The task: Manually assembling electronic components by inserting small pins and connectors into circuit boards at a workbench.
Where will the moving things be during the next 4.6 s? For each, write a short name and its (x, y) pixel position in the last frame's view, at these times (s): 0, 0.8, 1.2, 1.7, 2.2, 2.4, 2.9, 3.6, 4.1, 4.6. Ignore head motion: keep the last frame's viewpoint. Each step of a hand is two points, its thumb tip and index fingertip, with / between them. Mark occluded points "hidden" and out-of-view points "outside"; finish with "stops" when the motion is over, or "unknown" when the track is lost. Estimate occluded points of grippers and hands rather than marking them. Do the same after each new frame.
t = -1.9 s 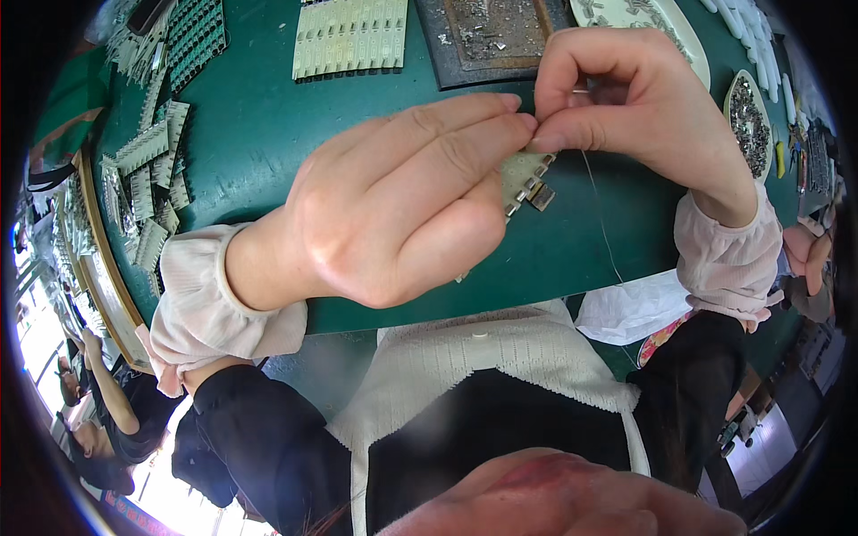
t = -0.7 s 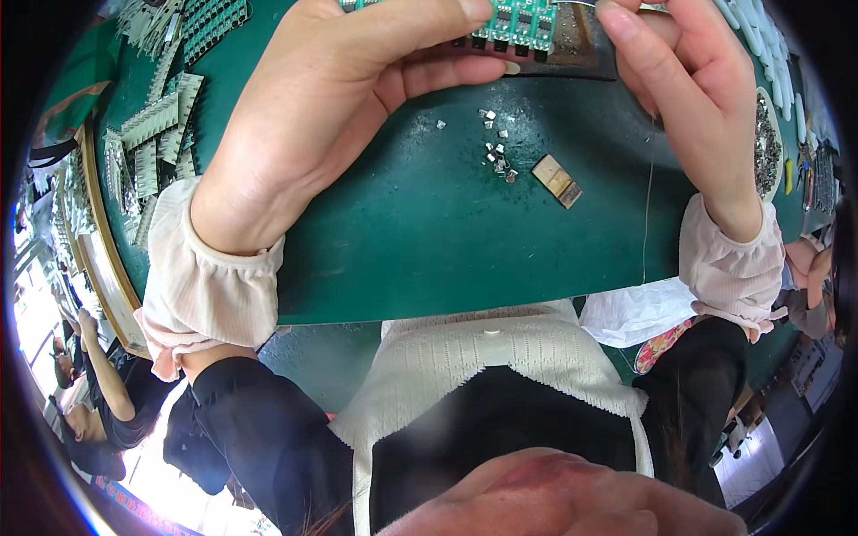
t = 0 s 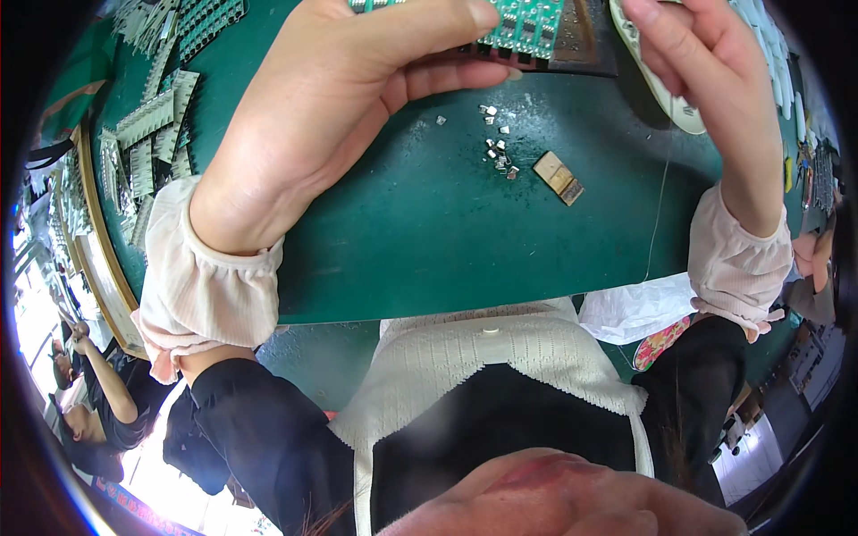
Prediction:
green and cream circuit board panel: (499, 27) (503, 136) (553, 167) (559, 179) (555, 181) (558, 183) (551, 172) (514, 30) (517, 24) (516, 34)
thin solder wire: (665, 174) (682, 172) (626, 170) (629, 194) (621, 192) (622, 196) (614, 171) (646, 170) (639, 164) (676, 186)
left hand: outside (493, 149)/(498, 132) (496, 181)/(526, 138) (513, 193)/(548, 142) (516, 193)/(546, 147) (516, 195)/(546, 147) (510, 184)/(535, 138) (482, 2)/outside outside (503, 27)/(509, 4)
right hand: (622, 2)/(627, 12) (656, 31)/(663, 30) (586, 83)/(587, 72) (586, 153)/(579, 131) (585, 152)/(581, 127) (585, 153)/(572, 131) (589, 100)/(585, 68) (591, 28)/(611, 28) (593, 16)/(609, 18) outside/(667, 2)

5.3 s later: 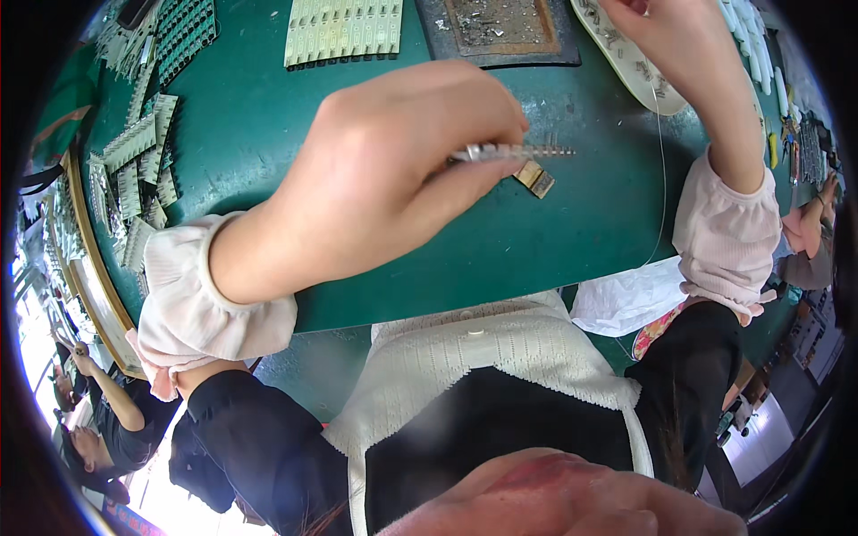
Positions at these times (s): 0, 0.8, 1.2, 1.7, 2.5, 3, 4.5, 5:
green and cream circuit board panel: (509, 153) (530, 151) (533, 164) (525, 171) (487, 28) hidden (542, 150) (539, 152)
thin solder wire: (662, 154) (605, 157) (605, 180) (600, 169) (618, 159) (612, 154) (608, 178) (600, 179)
left hand: (481, 157)/(501, 137) (460, 173)/(495, 128) (454, 180)/(504, 132) (465, 193)/(504, 145) outside unknown
right hand: (618, 2)/outside (569, 81)/(562, 65) (549, 140)/(538, 119) (544, 118)/(543, 84) (569, 5)/(595, 5) (565, 1)/outside (565, 132)/(558, 107) (553, 137)/(542, 112)

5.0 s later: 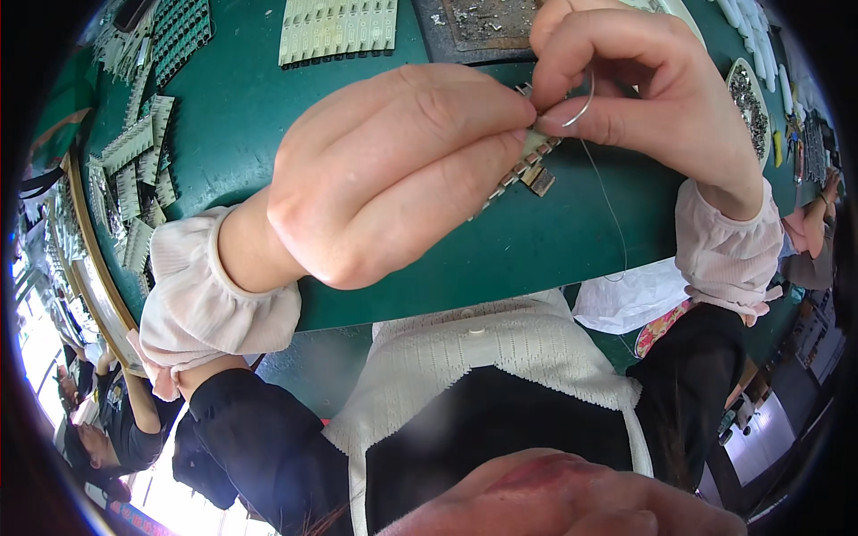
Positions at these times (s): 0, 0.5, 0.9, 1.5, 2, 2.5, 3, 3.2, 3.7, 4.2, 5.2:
green and cream circuit board panel: (532, 147) (482, 33) (485, 21) (490, 28) (504, 168) (506, 181) (530, 127) (535, 127) (518, 138) (524, 150) (485, 23)
thin solder wire: (597, 174) (614, 138) (603, 136) (596, 132) (584, 126) (584, 123) (593, 138) (597, 158) (593, 161) (603, 167) (626, 171)
left hand: (470, 150)/(510, 124) (435, 17)/(446, 3) outside (449, 1)/outside (485, 177)/(489, 167) (495, 192)/(506, 174) (459, 171)/(493, 127) (457, 161)/(493, 116) (447, 153)/(491, 113) (455, 152)/(492, 118) outside
right hand: (548, 132)/(535, 107) (567, 13)/(582, 8) outside outside outside outside (546, 62)/(541, 41) (550, 100)/(542, 76) (538, 121)/(528, 98) (531, 135)/(530, 111) (570, 3)/(594, 7)

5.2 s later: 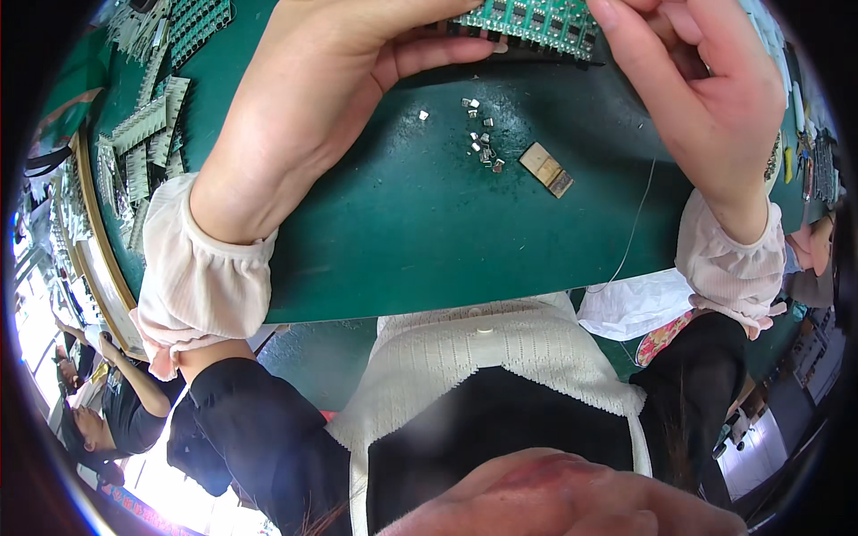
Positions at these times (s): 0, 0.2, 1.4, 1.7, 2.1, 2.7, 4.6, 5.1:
green and cream circuit board panel: (523, 21) (524, 19) (528, 195) (555, 183) (573, 189) (563, 151) (529, 19) (530, 35)
thin solder wire: (649, 181) (646, 181) (682, 172) (679, 169) (683, 173) (645, 188) (642, 175) (664, 164)
small tan rectangular block: (546, 169) (546, 169) (546, 169) (546, 169) (546, 169) (566, 178) (548, 171) (548, 171)
left hand: outside outside (484, 201)/(497, 187) (505, 188)/(534, 170) (503, 188)/(545, 172) (486, 158)/(531, 127) outside outside/(452, 6)
right hand: (605, 10)/(630, 16) (601, 3)/(627, 11) (635, 11)/(643, 11) (628, 6)/(640, 9) (637, 16)/(643, 14) (591, 118)/(591, 96) (612, 14)/(625, 12) (665, 19)/(676, 24)

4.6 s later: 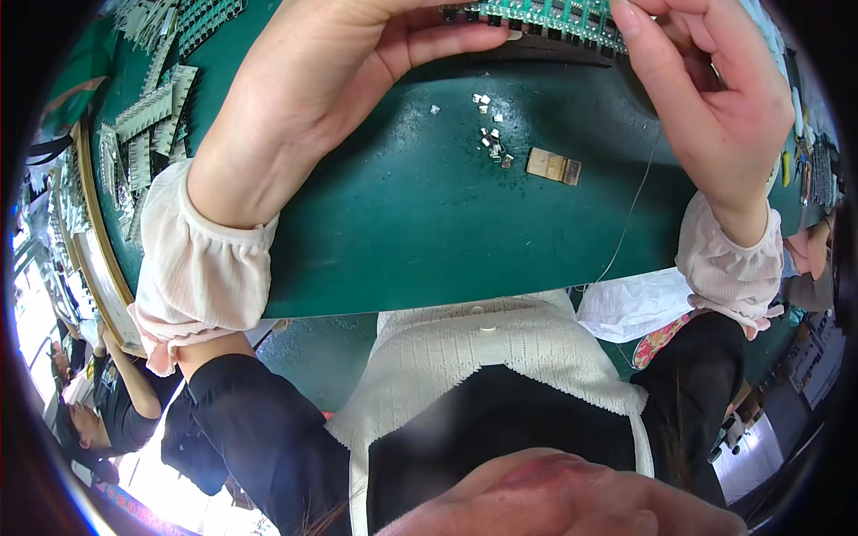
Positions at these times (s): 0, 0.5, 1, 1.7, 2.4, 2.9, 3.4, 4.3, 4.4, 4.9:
green and cream circuit board panel: (543, 19) (544, 34) (553, 136) (565, 136) (571, 139) (553, 38) (554, 27) (568, 126) (563, 143) (588, 124)
thin solder wire: (648, 172) (667, 162) (684, 171) (646, 183) (660, 181) (646, 186) (649, 167) (679, 168) (684, 172) (674, 154)
left hand: outside outside/(470, 3) (502, 142)/(506, 130) (487, 127)/(546, 113) (501, 138)/(546, 124) outside outside (514, 122)/(514, 110) (503, 137)/(515, 130) (496, 161)/(548, 122)
right hand: (620, 17)/(633, 16) (670, 23)/(680, 29) (667, 57)/(679, 62) (591, 128)/(587, 107) (605, 116)/(599, 99) (630, 50)/(632, 36) (627, 38)/(628, 23) (674, 34)/(680, 37) (671, 38)/(678, 46) (651, 27)/(656, 22)

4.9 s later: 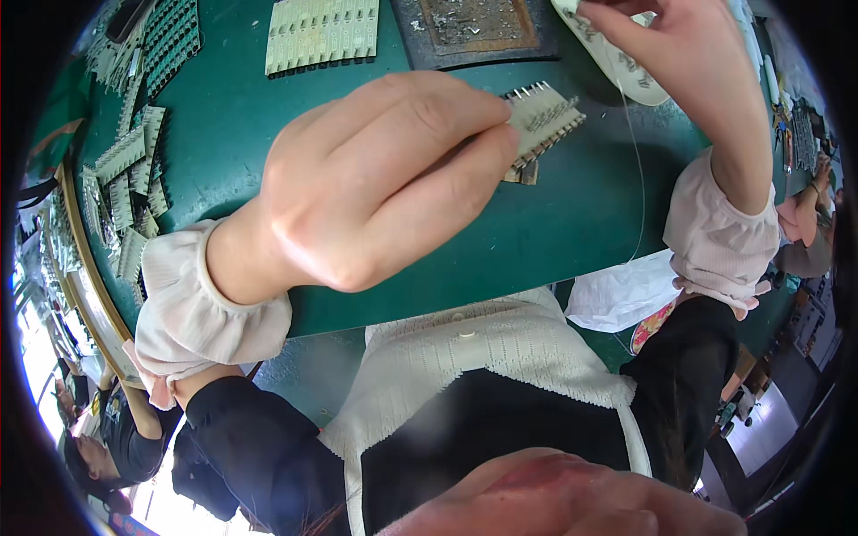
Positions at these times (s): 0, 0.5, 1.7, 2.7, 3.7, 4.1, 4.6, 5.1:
green and cream circuit board panel: (534, 123) (524, 146) (496, 32) (502, 42) (515, 114) stops
thin solder wire: (634, 141) (617, 179) (614, 181) (623, 181) (662, 160) (661, 158) (665, 159) (601, 105)
left hand: (445, 173)/(490, 128) (441, 173)/(487, 129) outside/(419, 7) (402, 13)/(411, 17) (435, 144)/(479, 111) (444, 153)/(483, 118) (444, 146)/(483, 120) (438, 157)/(476, 120)
right hand: (596, 11)/(601, 5) (549, 127)/(539, 106) (559, 3)/(563, 1) outside (622, 18)/(631, 22) (620, 14)/(624, 15) (615, 5)/(617, 2) (571, 25)/(573, 8)

